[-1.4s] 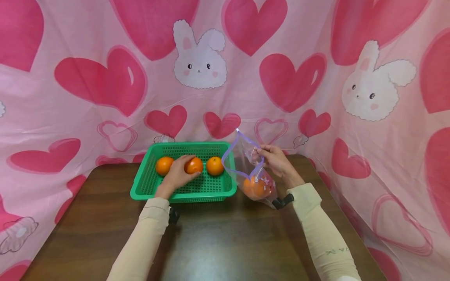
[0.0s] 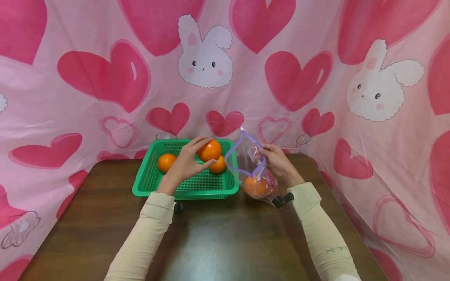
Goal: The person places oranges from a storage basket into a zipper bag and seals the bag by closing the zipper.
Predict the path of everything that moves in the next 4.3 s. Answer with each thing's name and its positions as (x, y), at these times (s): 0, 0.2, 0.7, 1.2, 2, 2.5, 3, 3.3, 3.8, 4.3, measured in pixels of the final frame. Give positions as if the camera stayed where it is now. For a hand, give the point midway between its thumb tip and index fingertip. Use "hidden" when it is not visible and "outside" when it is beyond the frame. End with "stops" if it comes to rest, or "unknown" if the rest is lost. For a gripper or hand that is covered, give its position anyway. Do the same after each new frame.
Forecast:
orange: (210, 151) (213, 150) (223, 148) (233, 151) (239, 153) (240, 154) (241, 153) stops
left hand: (214, 151) (217, 150) (228, 149) (238, 151) (243, 155) (244, 155) stops

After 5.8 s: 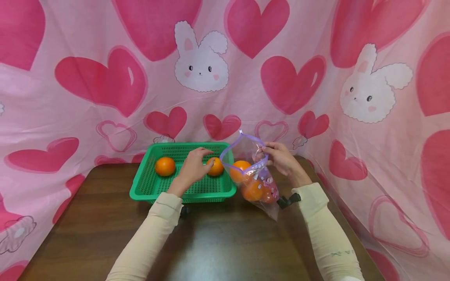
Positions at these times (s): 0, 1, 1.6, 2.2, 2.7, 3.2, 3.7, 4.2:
left hand: (214, 158) (178, 164) (168, 167) (170, 169) (173, 172) stops

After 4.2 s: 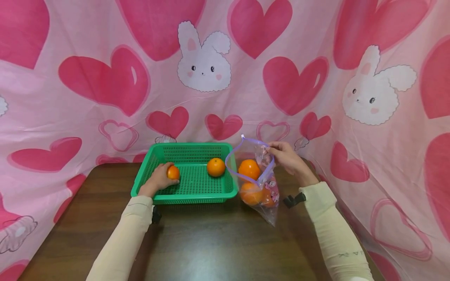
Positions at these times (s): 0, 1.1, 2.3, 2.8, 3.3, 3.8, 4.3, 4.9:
orange: (249, 170) (261, 175) stops
orange: (171, 173) (173, 172) (177, 164) (184, 165) (194, 167) (204, 165) (211, 162) (215, 157)
left hand: (174, 173) (176, 172) (181, 164) (188, 165) (199, 165) (210, 163) (216, 159) (219, 154)

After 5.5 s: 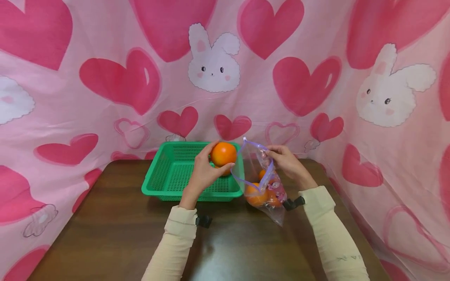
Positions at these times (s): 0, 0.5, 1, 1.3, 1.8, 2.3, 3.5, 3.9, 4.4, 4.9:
orange: (224, 155) (229, 156) (235, 155) (238, 155) (242, 158) (245, 159) (249, 161) (252, 167) (257, 172) (257, 173)
left hand: (227, 152) (233, 154) (240, 153) (244, 156) (248, 159) (249, 160) (256, 162) (261, 164) (250, 161) (235, 158)

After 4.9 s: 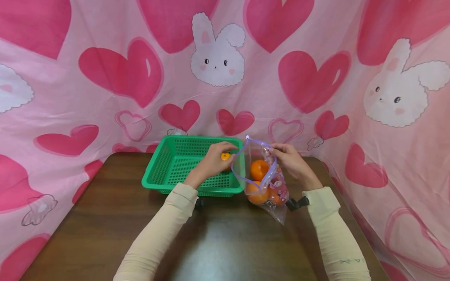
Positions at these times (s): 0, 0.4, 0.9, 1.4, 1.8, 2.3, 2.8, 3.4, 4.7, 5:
orange: (226, 160) (226, 160) (224, 161) (224, 161) (224, 161) (226, 162) (225, 165) (224, 166) (214, 161) (214, 160)
left hand: (238, 154) (232, 154) (228, 159) (226, 160) (227, 163) (229, 164) (230, 166) (229, 167) (220, 161) (220, 160)

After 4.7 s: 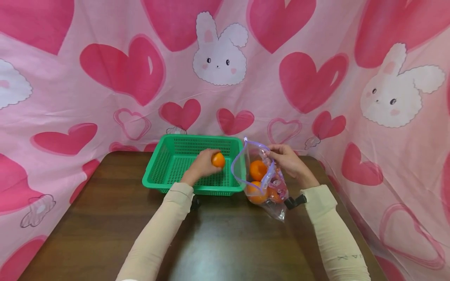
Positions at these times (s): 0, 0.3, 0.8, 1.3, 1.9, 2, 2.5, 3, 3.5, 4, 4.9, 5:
orange: (217, 160) (217, 159) (218, 155) (221, 155) (223, 157) (225, 157) (232, 157) (241, 161) (246, 162) (251, 165) (255, 171) (256, 172)
left hand: (221, 160) (221, 159) (222, 155) (225, 154) (228, 155) (230, 155) (237, 157) (246, 161) (252, 163) (256, 167) (258, 166) (256, 163)

